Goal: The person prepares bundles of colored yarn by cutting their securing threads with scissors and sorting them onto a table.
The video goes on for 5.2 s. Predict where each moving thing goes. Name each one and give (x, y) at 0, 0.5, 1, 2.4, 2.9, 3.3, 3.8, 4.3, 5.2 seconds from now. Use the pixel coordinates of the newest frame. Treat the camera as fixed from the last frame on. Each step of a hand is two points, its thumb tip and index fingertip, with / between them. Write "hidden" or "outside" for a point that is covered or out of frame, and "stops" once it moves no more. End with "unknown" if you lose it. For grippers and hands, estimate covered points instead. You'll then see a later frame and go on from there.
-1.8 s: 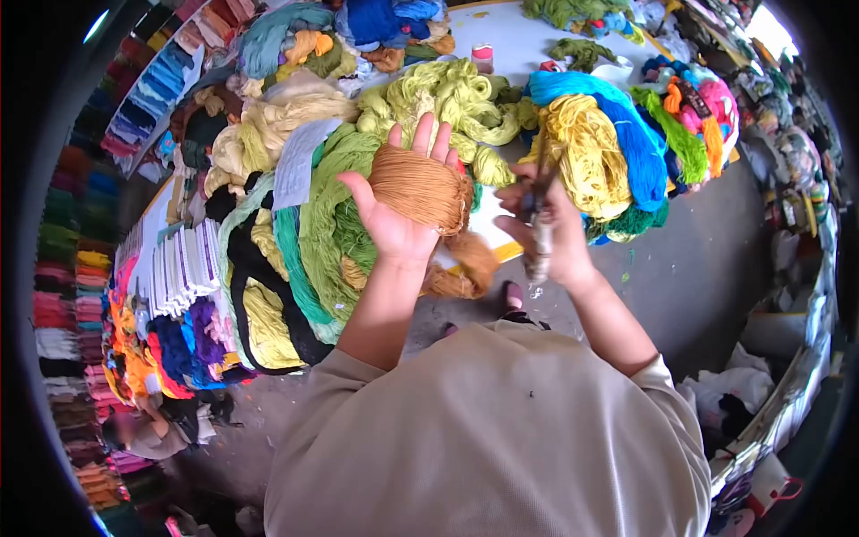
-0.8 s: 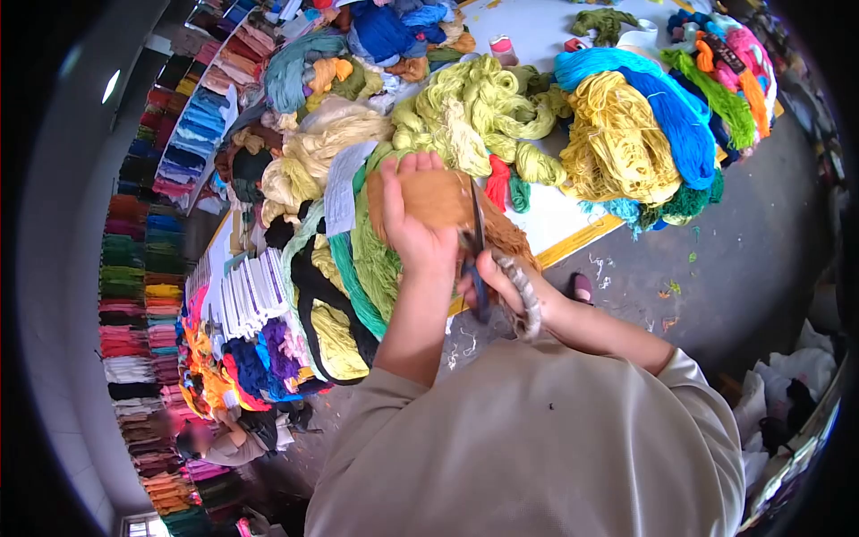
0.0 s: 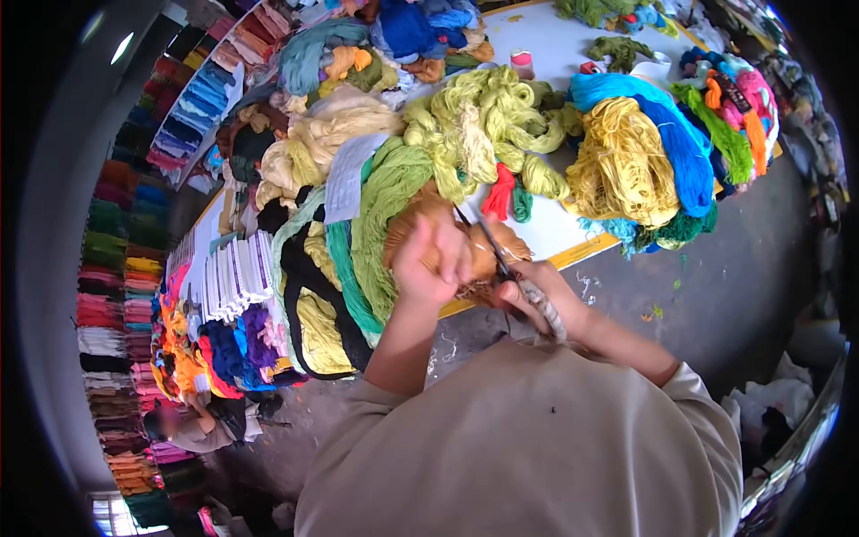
brown yarn hank: (454, 242) (442, 241) (433, 241) (449, 240) (411, 234) (442, 238) (431, 218) (448, 242) (416, 231)
scissors with wrapped handle: (513, 275) (506, 274) (500, 270) (640, 237) (525, 273) (514, 254) (548, 210) (538, 213) (507, 270)
left hand: (411, 213)/(439, 242) (408, 211)/(435, 238) (368, 201)/(395, 211) (325, 264)/(370, 171) (337, 208)/(397, 156) (368, 206)/(431, 164) (377, 209)/(431, 175) (486, 273)/(467, 196) (346, 201)/(383, 173)
right hand: (495, 291)/(501, 287) (493, 281)/(498, 304) (495, 260)/(485, 288) (607, 287)/(608, 205) (512, 308)/(503, 279) (497, 278)/(497, 262) (561, 198)/(523, 208) (506, 272)/(503, 179) (494, 290)/(487, 273)

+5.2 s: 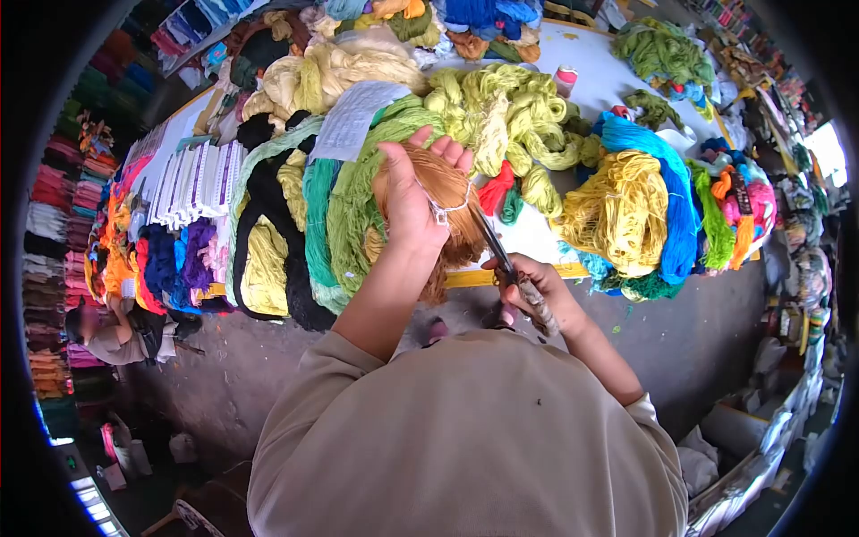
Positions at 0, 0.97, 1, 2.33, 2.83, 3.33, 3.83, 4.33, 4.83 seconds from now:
brown yarn hank: (440, 204) (491, 236) (492, 236) (500, 220) (463, 191) (388, 231) (277, 364) (237, 389) (242, 396)
scissors with wrapped handle: (511, 275) (540, 280) (539, 283) (586, 272) (691, 202) (669, 190) stops
white tie thread: (446, 208) (494, 245) (495, 246) hidden (492, 171) (439, 228) (261, 386) (224, 414) (234, 413)
left hand: (379, 144)/(426, 130) (559, 245)/(558, 239) (560, 246)/(560, 240) (537, 220)/(537, 212) (432, 131)/(476, 124) (350, 207)/(376, 253) (159, 380)/(194, 401) (160, 397)/(166, 404) (172, 386)/(191, 380)
right hand: (501, 292)/(490, 270) (550, 300)/(544, 291) (549, 301)/(543, 292) (593, 299)/(567, 271) (683, 203)/(696, 186) (468, 240)/(460, 220) (379, 356)/(372, 343) (314, 364)/(309, 354) (261, 396)/(254, 386)

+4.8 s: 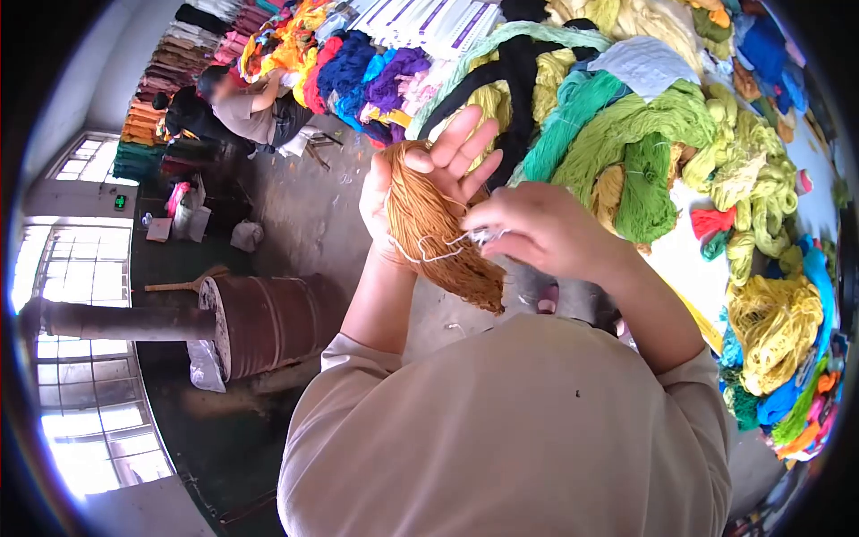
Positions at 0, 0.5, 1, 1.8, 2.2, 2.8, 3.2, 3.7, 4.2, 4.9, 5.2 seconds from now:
brown yarn hank: (436, 231) (448, 212) (429, 199) (457, 262) (433, 271) (507, 8) (505, 43) (506, 34) stops
printed paper sheet: (644, 64) (644, 64) (644, 64) (644, 64) (644, 64) (644, 64) (640, 62) (637, 101) (637, 94) stops
white tie thread: (443, 247) (532, 246) hidden hidden hidden hidden hidden hidden hidden hidden hidden
left hand: (367, 158)/(424, 168) (349, 163)/(369, 217) (365, 160)/(372, 233) (472, 204)/(473, 238) (355, 284)/(345, 300) (464, 108)/(464, 112) (518, 96)/(511, 108) (536, 72)/(539, 46) outside outside outside
right hand: (487, 249)/(489, 233) (628, 287)/(627, 290) (529, 228)/(519, 216) (589, 286)/(576, 246) (534, 285)/(511, 260) outside (617, 79)/(618, 36) (637, 142)/(628, 116) (657, 235)/(681, 216) (635, 277)/(666, 274) (630, 292)/(662, 290)

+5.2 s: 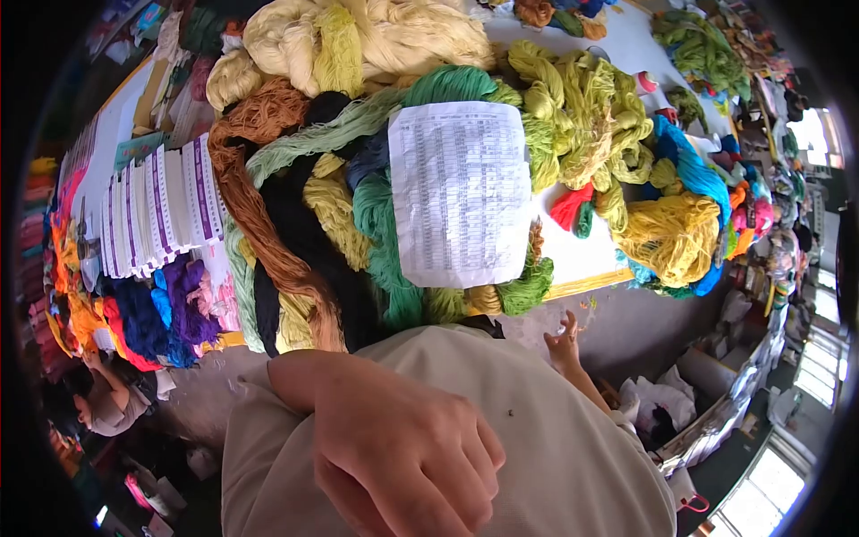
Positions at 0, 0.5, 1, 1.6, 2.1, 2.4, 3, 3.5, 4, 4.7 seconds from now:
yellow-green yarn bundle: (584, 121) (584, 121) (584, 121) (581, 117) (576, 139) (611, 170) (582, 182) (570, 188) (565, 191) (562, 195)
olive green yarn hank: hidden hidden hidden (622, 121) (622, 121) (622, 121) (622, 121) (583, 124) (598, 141) (597, 135)
left hand: outside (473, 388)/(516, 302) (552, 274)/(543, 259) (599, 94)/(560, 57) (614, 146)/(590, 119) (628, 176)/(610, 153) (548, 161)/(550, 151) (567, 179)/(562, 175) (557, 203)/(551, 202) (554, 240)/(556, 237)
right hand: (546, 337)/(568, 311) (545, 339)/(567, 318) (591, 289)/(606, 270) (636, 161)/(620, 160) (615, 161)/(601, 155) (661, 180)/(644, 172) (611, 217)/(614, 169) (615, 178)/(622, 147) (645, 209)/(651, 182) (629, 183)/(632, 169)

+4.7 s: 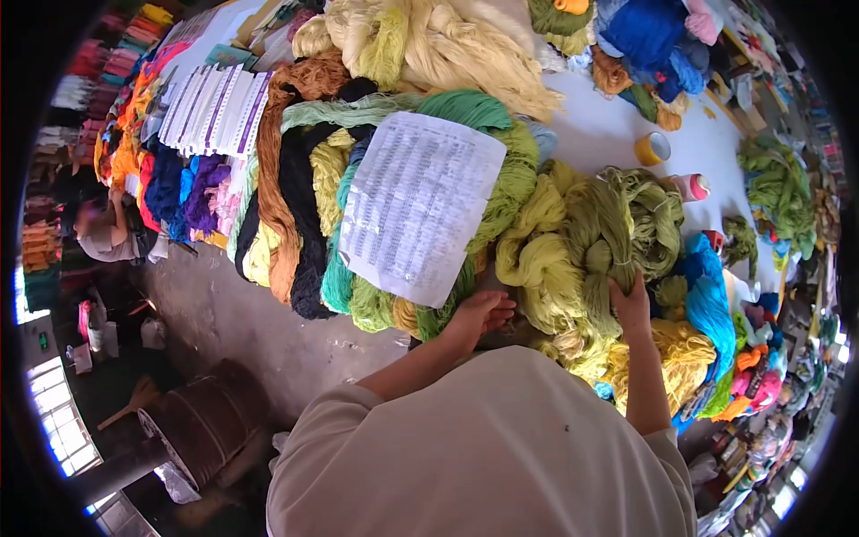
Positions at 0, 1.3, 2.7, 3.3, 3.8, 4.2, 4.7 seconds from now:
olive green yarn hank: (628, 228) (624, 233) (633, 233) (783, 226) (717, 314) (508, 316) (471, 318)
left hand: (497, 296)/(505, 296) (501, 294)/(504, 300) (499, 298)/(502, 300) (515, 327)/(521, 320) (556, 315)/(580, 292) (477, 498)/outside (307, 355)/(306, 334)
right hand: (612, 278)/(627, 266) (608, 283)/(628, 274) (668, 278)/(671, 263) unknown

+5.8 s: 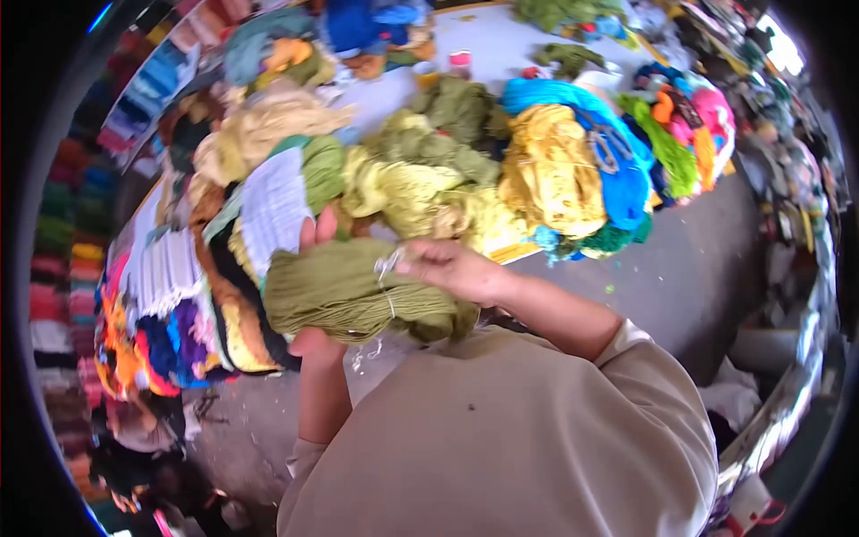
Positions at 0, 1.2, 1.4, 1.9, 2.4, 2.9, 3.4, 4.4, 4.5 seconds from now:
scissors with wrapped handle: (601, 145) (371, 318) (366, 329) (359, 340) (314, 312) (322, 267) (343, 353) (280, 332) (320, 306)
olive green yarn hank: (365, 290) (287, 302) (276, 318) (265, 340) (253, 358) (267, 356) (254, 355) (275, 355) (270, 352)
white tie thread: hidden hidden hidden hidden hidden (246, 360) (250, 348) (250, 343) (278, 331)
left hand: (296, 350)/(306, 218) (225, 304)/(259, 245) (214, 323)/(244, 262) (209, 350)/(229, 290) (211, 369)/(242, 300) (276, 383)/(221, 343) (213, 382)/(217, 329) (216, 366)/(238, 308) (208, 369)/(223, 312)
right hand: (400, 267)/(389, 267) (366, 341)/(359, 331) (365, 346)/(349, 349) (358, 359)/(343, 359) (308, 372)/(291, 308) (327, 333)/(287, 260) (341, 375)/(324, 370) (285, 337)/(250, 329) (311, 323)/(279, 309)

